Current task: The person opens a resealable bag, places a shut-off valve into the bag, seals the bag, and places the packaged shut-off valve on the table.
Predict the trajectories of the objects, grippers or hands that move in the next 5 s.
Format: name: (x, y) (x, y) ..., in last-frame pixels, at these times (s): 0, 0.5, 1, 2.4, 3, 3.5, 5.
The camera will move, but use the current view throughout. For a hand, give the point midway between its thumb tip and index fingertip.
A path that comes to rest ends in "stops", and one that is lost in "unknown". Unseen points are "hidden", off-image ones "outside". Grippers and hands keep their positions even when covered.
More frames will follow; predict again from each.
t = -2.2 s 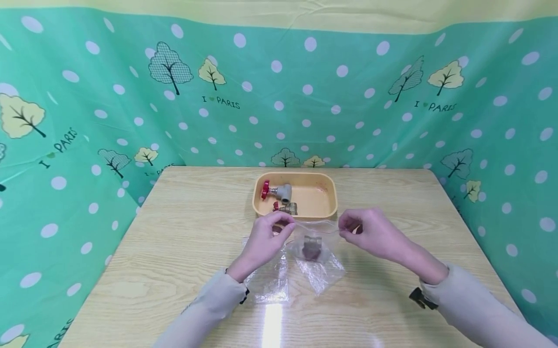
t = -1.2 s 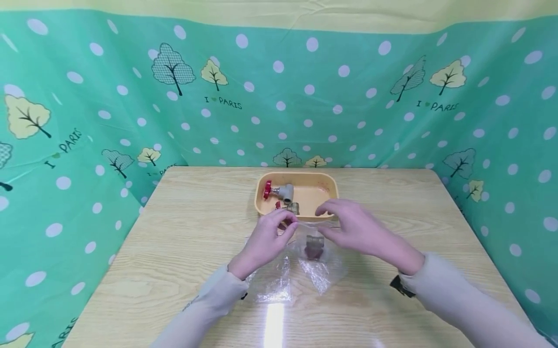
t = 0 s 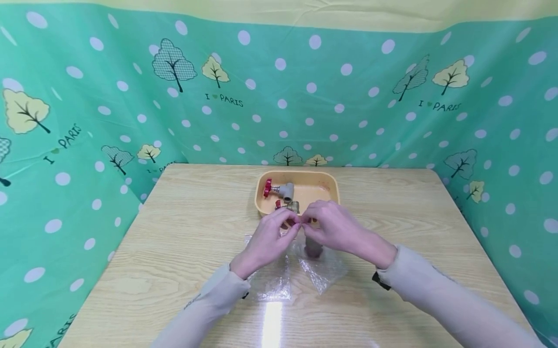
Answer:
right hand: (299, 227) (303, 228) (307, 228) (315, 228) (320, 229) (324, 229) (341, 231)

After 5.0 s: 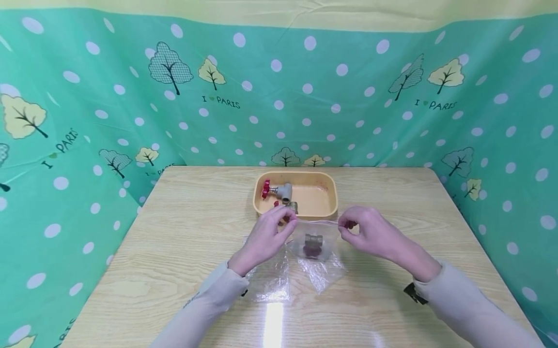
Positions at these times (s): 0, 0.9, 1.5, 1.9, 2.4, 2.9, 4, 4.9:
left hand: (294, 224) (294, 224) (295, 224) (295, 224) (296, 224) (298, 224) (290, 223) (292, 237)
right hand: (339, 231) (329, 229) (322, 228) (316, 227) (309, 228) (309, 229) (312, 232) (321, 223)

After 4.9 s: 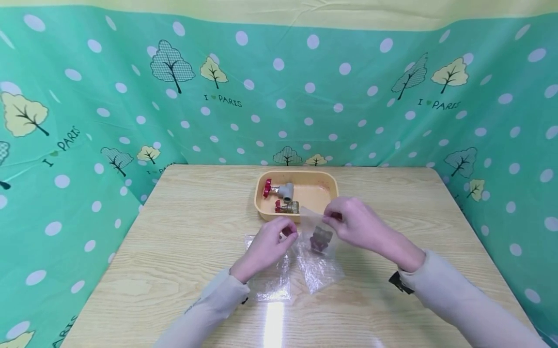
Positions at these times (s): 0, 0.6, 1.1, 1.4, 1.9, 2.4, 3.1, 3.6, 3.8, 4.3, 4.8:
clear resealable bag containing a shut-off valve: (320, 235) (332, 230) (344, 227) (351, 225) (358, 221) (363, 214) (371, 204) (374, 200) stops
right hand: (323, 223) (337, 220) (350, 216) (357, 215) (366, 210) (373, 201) (382, 188) (386, 183) stops

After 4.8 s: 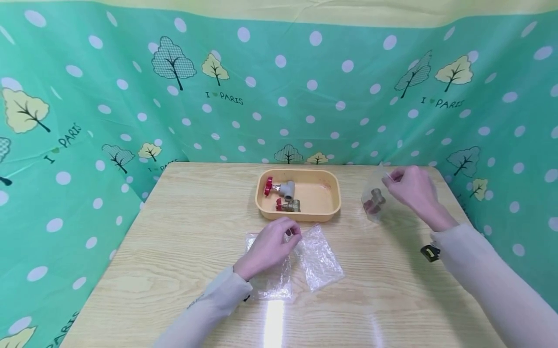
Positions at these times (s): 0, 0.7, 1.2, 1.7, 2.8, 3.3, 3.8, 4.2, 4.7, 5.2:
empty clear resealable bag: (318, 258) (318, 258) (316, 259) (313, 263) (311, 267) (310, 267) (311, 267) (316, 264) (319, 253) (316, 243)
left hand: (297, 240) (293, 248) (295, 257) (295, 264) (295, 267) (295, 266) (296, 265) (298, 258) (304, 244) (307, 238)
right hand: (386, 181) (348, 236) (335, 263) (334, 273) (319, 240) (318, 244) (324, 246) (329, 242) (332, 234) (329, 229)

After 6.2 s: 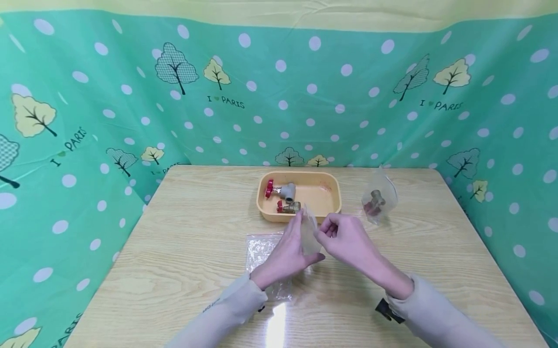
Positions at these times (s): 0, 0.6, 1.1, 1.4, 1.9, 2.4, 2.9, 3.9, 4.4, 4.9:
right hand: (316, 237) (316, 228) (319, 231) (313, 231) (307, 232) (308, 233) (314, 235) (324, 238) (323, 237) (303, 241)

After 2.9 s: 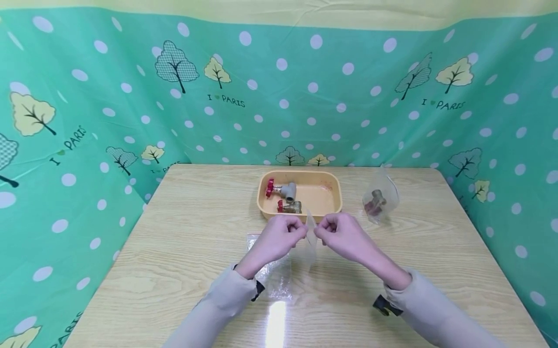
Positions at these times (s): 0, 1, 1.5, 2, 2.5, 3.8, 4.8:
left hand: (303, 235) (307, 230) (319, 237) (320, 236) (317, 236) (312, 228) (309, 230)
right hand: (315, 235) (325, 238) (324, 237) (304, 241) (304, 234) (302, 233) (318, 175)

